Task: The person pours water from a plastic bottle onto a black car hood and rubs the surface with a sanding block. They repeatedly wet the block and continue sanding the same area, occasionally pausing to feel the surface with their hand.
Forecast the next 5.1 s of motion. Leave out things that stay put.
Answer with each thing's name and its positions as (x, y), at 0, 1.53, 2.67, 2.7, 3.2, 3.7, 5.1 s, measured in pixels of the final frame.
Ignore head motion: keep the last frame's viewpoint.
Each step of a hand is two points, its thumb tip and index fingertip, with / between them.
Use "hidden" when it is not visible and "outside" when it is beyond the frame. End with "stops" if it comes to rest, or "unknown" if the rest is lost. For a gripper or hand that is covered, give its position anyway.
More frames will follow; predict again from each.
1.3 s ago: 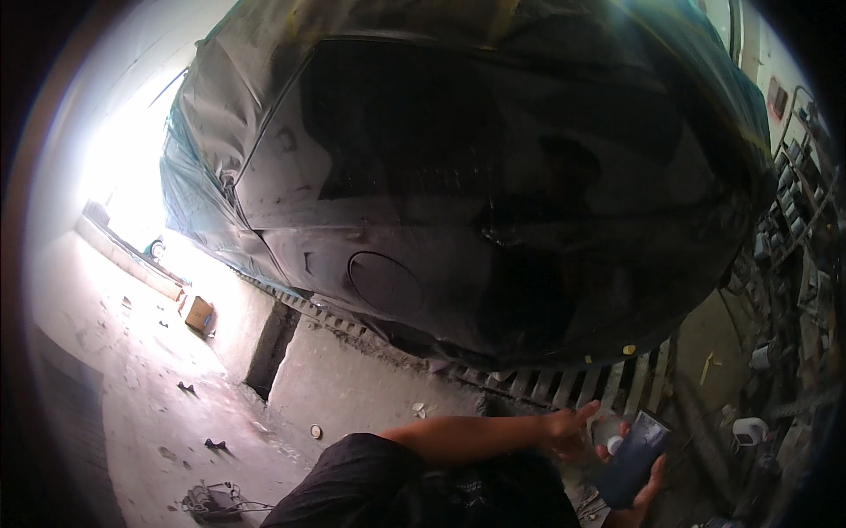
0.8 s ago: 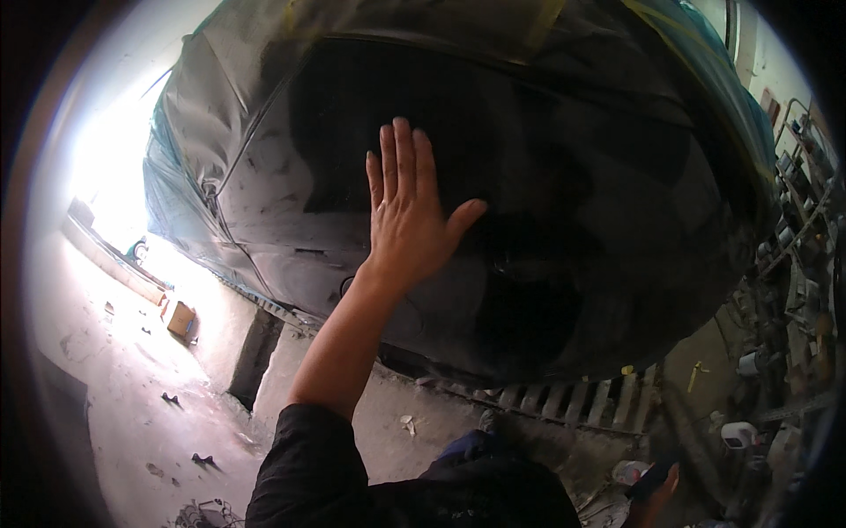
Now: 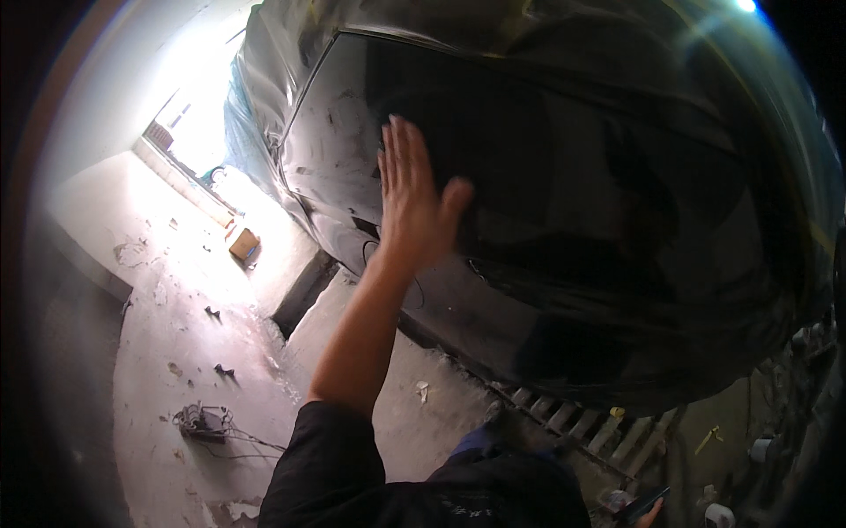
clear plastic water bottle: (613, 500) (619, 504) (627, 498) (627, 499) (630, 489) (635, 491) (620, 508)
dark sanding block: (644, 506) (643, 509) (650, 505) (651, 505) (653, 497) (659, 496) (647, 507)
left hand: (475, 187)/(407, 127) (441, 159)/(386, 128) (511, 233)/(427, 158) (515, 243)/(434, 165) (495, 149)/(406, 107) (545, 223)/(491, 125) (487, 209)/(425, 130)
right hand: (658, 505)/(658, 497) (662, 501)/(652, 500) (660, 498)/(663, 489) (661, 498)/(664, 489) (665, 487)/(662, 482) (676, 484)/(666, 482) (664, 498)/(655, 496)

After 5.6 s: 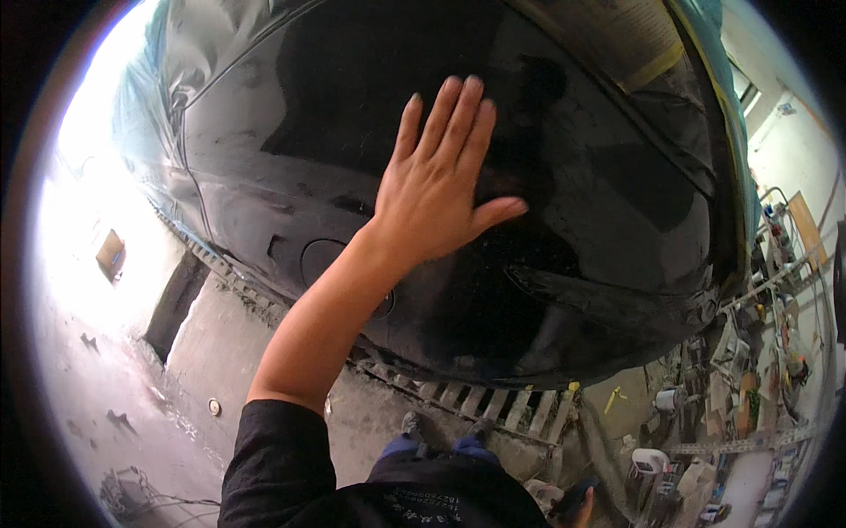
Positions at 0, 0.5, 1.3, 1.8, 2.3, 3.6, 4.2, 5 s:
clear plastic water bottle: (543, 495) hidden hidden hidden hidden (544, 525) (583, 467) (567, 425)
dark sanding block: (574, 498) (549, 519) (550, 516) (549, 519) (544, 523) outside outside outside
left hand: (525, 222)/(486, 112) (539, 282)/(519, 169) (545, 291)/(549, 188) (593, 254)/(571, 141) (535, 212)/(498, 105) (519, 523)/(556, 496) (583, 478)/(590, 453) (578, 428)/(573, 408)
right hand: (594, 489)/(576, 491) (571, 512)/(552, 512) (569, 509)/(553, 510) (568, 514)/(552, 514) (561, 514)/(549, 513) outside/(579, 518) outside outside

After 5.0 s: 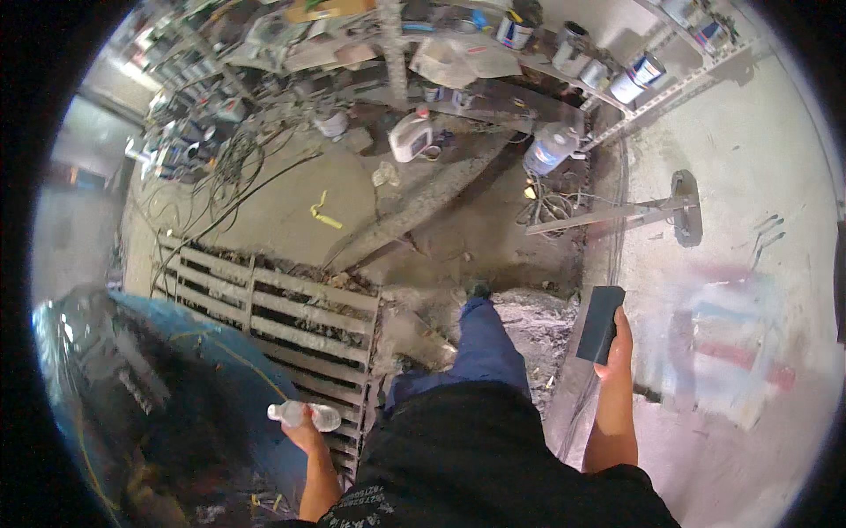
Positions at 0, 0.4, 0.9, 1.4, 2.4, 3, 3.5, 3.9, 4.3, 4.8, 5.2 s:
clear plastic water bottle: (307, 416) (296, 377) (287, 308) (320, 311) (367, 282) (380, 264) (370, 220) (388, 495) outside outside outside
dark sanding block: (600, 325) (639, 253) (582, 139) (509, 58) (461, 12) (461, 12) hidden hidden hidden hidden hidden
yellow-backed gray sandpaper: hidden hidden hidden hidden hidden (516, 10) (317, 157) (331, 488) outside outside outside
left hand: (306, 404)/(290, 406) (280, 365)/(268, 369) (282, 296)/(265, 308) (306, 301)/(293, 315) (358, 275)/(343, 287) (379, 256)/(351, 281) (411, 210)/(325, 216) (412, 500)/(346, 484) outside outside outside
right hand: (621, 307)/(604, 303) (650, 247)/(636, 250) (599, 140)/(586, 144) (512, 63)/(512, 68) (491, 24)/(497, 14) (516, 15)/(520, 5) (339, 109)/(304, 112) (348, 435)/(334, 465) (385, 511)/outside outside outside

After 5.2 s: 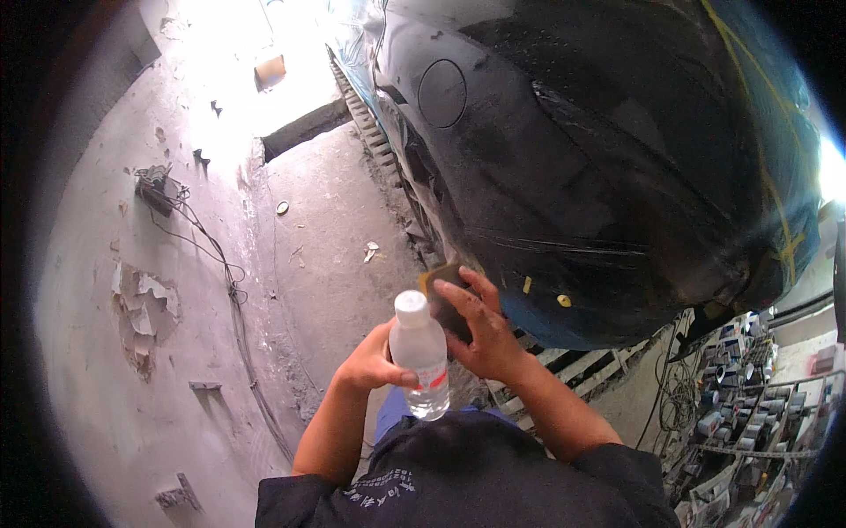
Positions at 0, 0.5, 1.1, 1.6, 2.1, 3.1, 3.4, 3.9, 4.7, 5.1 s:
clear plastic water bottle: (420, 359) (340, 250) (409, 225) (489, 192) (627, 214) (681, 67) (686, 46) (679, 5) outside outside
yellow-backed gray sandpaper: (447, 297) (375, 201) hidden hidden (464, 141) (544, 58) (576, 78) (582, 67) (602, 44) (600, 34)
left hand: (413, 377)/(432, 309) (307, 214)/(367, 208) (381, 165)/(424, 186) (478, 114)/(519, 153) (454, 131)/(462, 123) (544, 77)/(554, 24) (580, 91)/(577, 39) (598, 80)/(577, 26) (627, 59)/(589, 18) (627, 49)/(587, 9)
right hand: (452, 326)/(450, 281) (360, 281)/(323, 259) (408, 239)/(380, 213) (480, 215)/(475, 162) (546, 221)/(637, 150) (640, 51)/(710, 54) (651, 28)/(697, 30) outside outside outside

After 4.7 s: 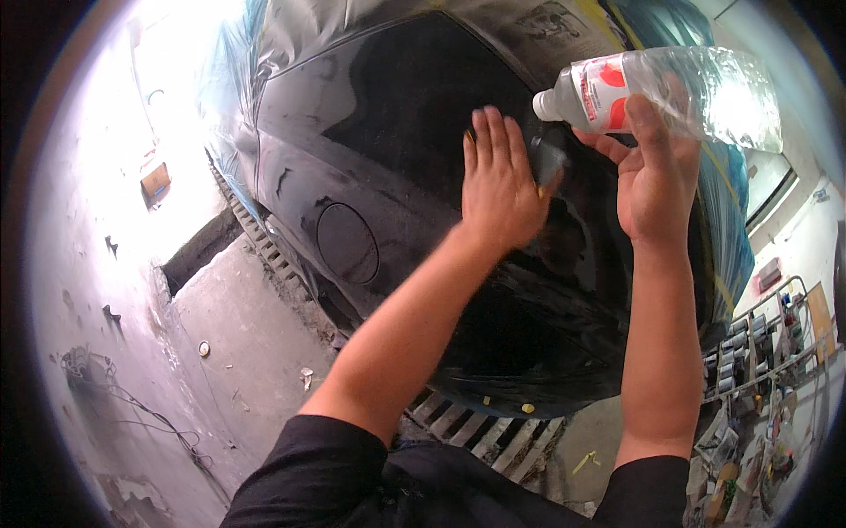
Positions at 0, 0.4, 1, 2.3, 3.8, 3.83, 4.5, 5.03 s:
clear plastic water bottle: (661, 98) (670, 101) (651, 84) (587, 77) (601, 101) (603, 104) (599, 129) (602, 145)
yellow-backed gray sandpaper: (526, 161) (523, 147) (524, 178) (429, 181) (435, 148) (424, 143) (493, 187) (510, 207)
left hand: (557, 177)/(507, 125) (555, 161)/(503, 111) (552, 183)/(500, 128) (436, 206)/(449, 135) (416, 158)/(479, 125) (408, 154)/(469, 124) (461, 188)/(522, 161) (471, 210)/(532, 184)
right hand: (641, 102)/(636, 73) (651, 107)/(642, 76) (620, 86)/(625, 59) (553, 75)/(569, 54) (556, 98)/(637, 87) (554, 101)/(638, 89) (527, 114)/(639, 118) (535, 129)/(611, 133)

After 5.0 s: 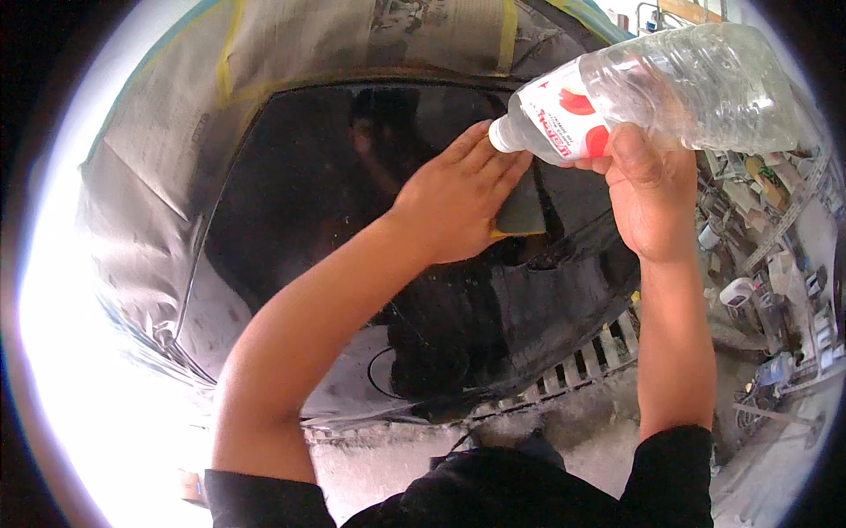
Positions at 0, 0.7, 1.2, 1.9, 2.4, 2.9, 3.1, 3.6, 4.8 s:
clear plastic water bottle: (648, 99) (663, 118) (674, 105) (661, 122) (631, 115) (625, 127) (638, 131) (629, 118) (607, 94)
yellow-backed gray sandpaper: (516, 198) (435, 266) (444, 262) (536, 209) (520, 234) (487, 250) (381, 285) (377, 274) (428, 232)
left hand: (488, 233)/(510, 163) (438, 286)/(464, 209) (444, 275)/(465, 207) (513, 238)/(531, 168) (486, 269)/(514, 193) (454, 278)/(489, 206) (381, 304)/(408, 230) (377, 290)/(394, 218) (411, 255)/(434, 180)
right hand: (619, 129)/(601, 72) (639, 148)/(627, 74) (658, 115)/(641, 75) (656, 133)/(634, 81) (644, 138)/(626, 77) (634, 152)/(618, 88) (640, 158)/(623, 87) (614, 138)/(599, 72) (607, 109)/(584, 56)

